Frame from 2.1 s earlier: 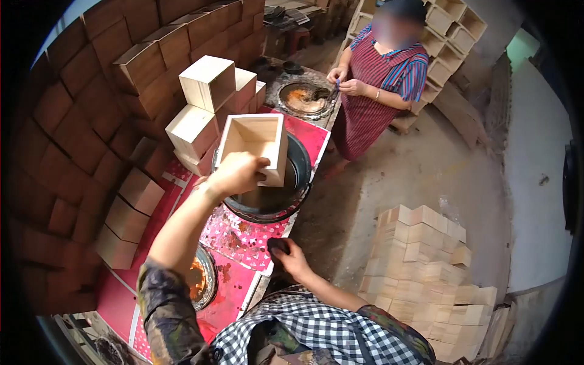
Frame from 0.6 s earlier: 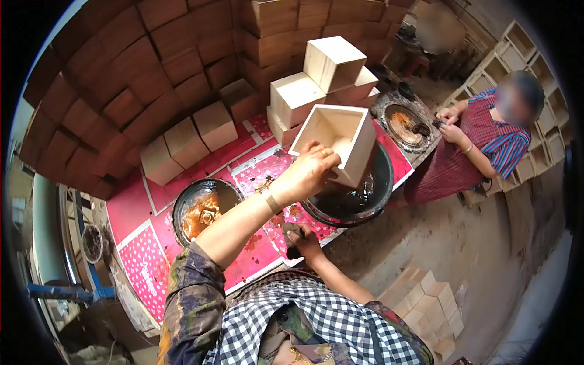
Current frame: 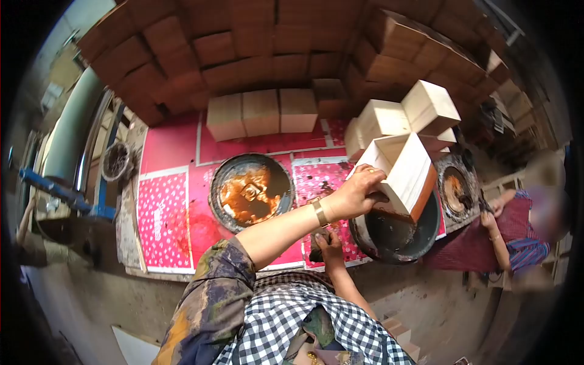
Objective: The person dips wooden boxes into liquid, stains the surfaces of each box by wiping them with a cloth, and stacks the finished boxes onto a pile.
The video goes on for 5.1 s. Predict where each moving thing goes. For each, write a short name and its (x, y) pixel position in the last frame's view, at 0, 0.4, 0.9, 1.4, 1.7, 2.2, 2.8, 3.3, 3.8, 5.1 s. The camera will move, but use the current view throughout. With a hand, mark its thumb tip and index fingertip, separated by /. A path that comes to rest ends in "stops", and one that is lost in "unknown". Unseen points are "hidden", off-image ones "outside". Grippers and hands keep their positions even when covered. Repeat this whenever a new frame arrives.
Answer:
open wooden box: (396, 176) (240, 184) (238, 192) (245, 195) (245, 193) (244, 193) (239, 191) (239, 181) (248, 193) (249, 191)
dark staining cloth: (318, 243) (300, 235) (242, 171) (221, 171) (249, 175) (255, 193) (264, 199) (262, 196) (232, 204) (211, 193)
left hand: (376, 197)/(380, 181) (234, 209)/(231, 194) (232, 219)/(234, 210) (235, 223)/(237, 215) (233, 221)/(236, 211) (233, 218)/(235, 210) (225, 213)/(230, 198) (231, 208)/(234, 203) (236, 222)/(241, 215) (236, 222)/(239, 215)
right hand: (317, 236)/(319, 230) (296, 229)/(299, 223) (238, 183)/(242, 172) (228, 177)/(225, 167) (249, 182)/(246, 170) (259, 198)/(253, 185) (271, 208)/(263, 196) (268, 203)/(264, 192) (241, 207)/(234, 195) (223, 198)/(215, 188)

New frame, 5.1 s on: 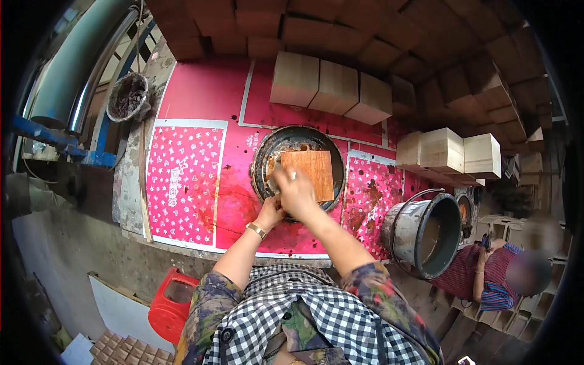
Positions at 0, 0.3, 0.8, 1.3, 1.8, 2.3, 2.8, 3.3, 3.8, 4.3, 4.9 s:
open wooden box: (308, 176) (306, 177) (312, 166) (304, 175) (306, 176) (319, 172) (309, 184) (309, 183) (310, 184) (316, 183) (297, 184)
dark staining cloth: (275, 175) (346, 210) (362, 207) (313, 187) (321, 202) (361, 207) (305, 202) (307, 198) (317, 212) (341, 231) (347, 223)
left hand: (284, 207)/(291, 200) (285, 206)/(290, 195) (296, 193)/(300, 186) (283, 206)/(289, 197) (284, 206)/(290, 199) (305, 189)/(307, 181) (285, 213)/(294, 206) (289, 212)/(297, 204) (290, 213)/(297, 204) (309, 171)/(309, 166) (282, 220)/(292, 213)
right hand: (289, 185)/(283, 171) (343, 217)/(348, 204) (357, 203)/(364, 197) (315, 190)/(314, 177) (324, 209)/(321, 197) (356, 204)/(362, 198) (312, 206)/(309, 195) (314, 201)/(311, 189) (322, 218)/(318, 207) (342, 232)/(349, 226) (343, 227)/(349, 216)

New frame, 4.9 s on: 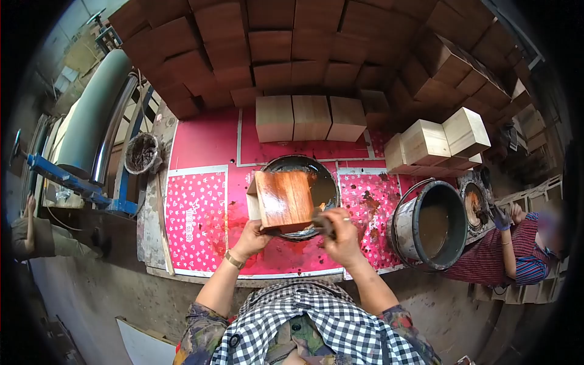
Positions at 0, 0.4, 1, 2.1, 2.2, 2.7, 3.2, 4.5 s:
open wooden box: (282, 201) (291, 213) (266, 207) (256, 213) (241, 200) (239, 236) (240, 238) (228, 238)
dark staining cloth: (322, 222) (312, 166) (352, 192) (304, 223) (308, 242) (275, 209) (251, 236) (253, 230)
left hand: (274, 233)/(281, 226) (279, 247)/(284, 243) (255, 240)/(253, 221) (237, 227)/(232, 210) (242, 221)/(236, 211) (266, 251)/(258, 242) (219, 252)/(219, 250) (220, 267)/(224, 250)
right hand: (321, 227)/(322, 215) (309, 170)/(313, 157) (340, 196)/(344, 184) (305, 225)/(303, 212) (310, 240)/(305, 229) (280, 216)/(274, 204) (258, 240)/(249, 231) (254, 238)/(251, 225)

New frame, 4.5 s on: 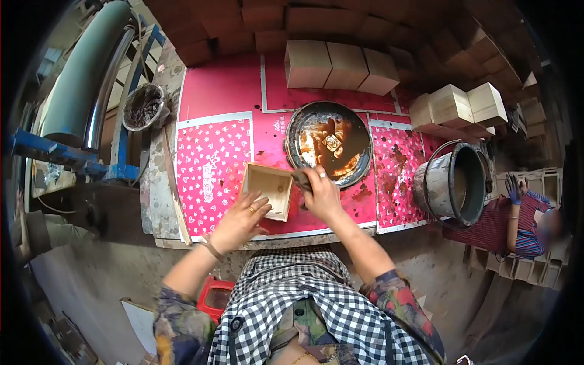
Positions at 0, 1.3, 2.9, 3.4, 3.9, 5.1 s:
dark staining cloth: (302, 180) (307, 180) hidden hidden (349, 185) (403, 208)
open wooden box: (308, 64) (308, 64) (308, 64) (308, 64) (308, 64) (301, 54)
left hand: (262, 227)/(267, 206) (253, 220)/(255, 214) unknown
right hand: (303, 190)/(300, 174) (307, 190)/(304, 175) (347, 161)/(350, 155) unknown

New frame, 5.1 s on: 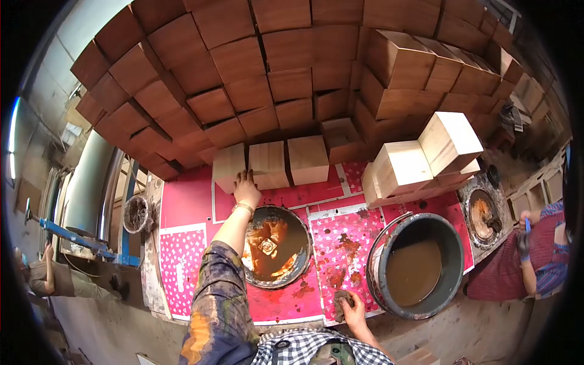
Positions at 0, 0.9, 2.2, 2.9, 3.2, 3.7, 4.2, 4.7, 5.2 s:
dark staining cloth: (342, 304) (315, 304) (290, 306) (308, 312) (337, 314) (356, 314) (344, 313) (336, 317) (332, 318)
open wooden box: (229, 167) (206, 176) (208, 184) (293, 187) (443, 250) (433, 258) (435, 251) (428, 241) (411, 240)
left hand: (256, 187)/(248, 171) (211, 198)/(213, 188) (199, 194)/(191, 167) (271, 228)/(273, 221) (415, 277)/(422, 275) (417, 276)/(422, 273) (412, 276)/(418, 269) (409, 273)/(409, 260) (395, 262)/(400, 244)
right hand: (340, 299)/(343, 292) (312, 300)/(316, 294) (288, 304)/(294, 297) (305, 314)/(312, 304) (334, 314)/(342, 306) (353, 314)/(359, 308) (342, 312)/(347, 305) (334, 316)/(339, 309) (330, 320)/(336, 312)

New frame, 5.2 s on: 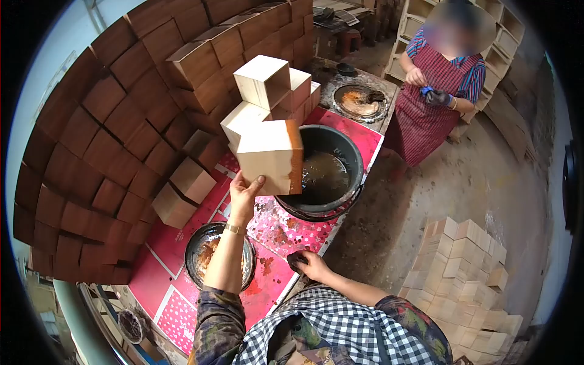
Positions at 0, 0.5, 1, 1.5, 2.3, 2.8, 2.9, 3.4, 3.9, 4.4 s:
dark staining cloth: (296, 261) (290, 265) (293, 266) (266, 268) (196, 276) (190, 264) (184, 270) (210, 260) (209, 238) (215, 262)
open wooden box: (270, 158) (246, 156) (276, 156) (192, 273) (199, 300) (212, 291) (206, 291) (198, 275) (210, 256) (219, 256)
left hand: (263, 178)/(259, 166) (238, 184)/(235, 172) (273, 193)/(268, 185) (188, 296)/(187, 289) (195, 318)/(193, 313) (207, 308)/(207, 304) (202, 306)/(203, 299) (191, 293)/(191, 288) (225, 279)/(221, 275) (234, 282)/(230, 277)
right hand: (294, 263)/(294, 255) (287, 267)/(287, 259) (289, 266)/(290, 258) (263, 269)/(260, 260) (194, 277)/(191, 268) (188, 269)/(188, 260) (181, 274)/(180, 265) (211, 262)/(204, 256) (207, 239)/(205, 231) (218, 263)/(207, 258)

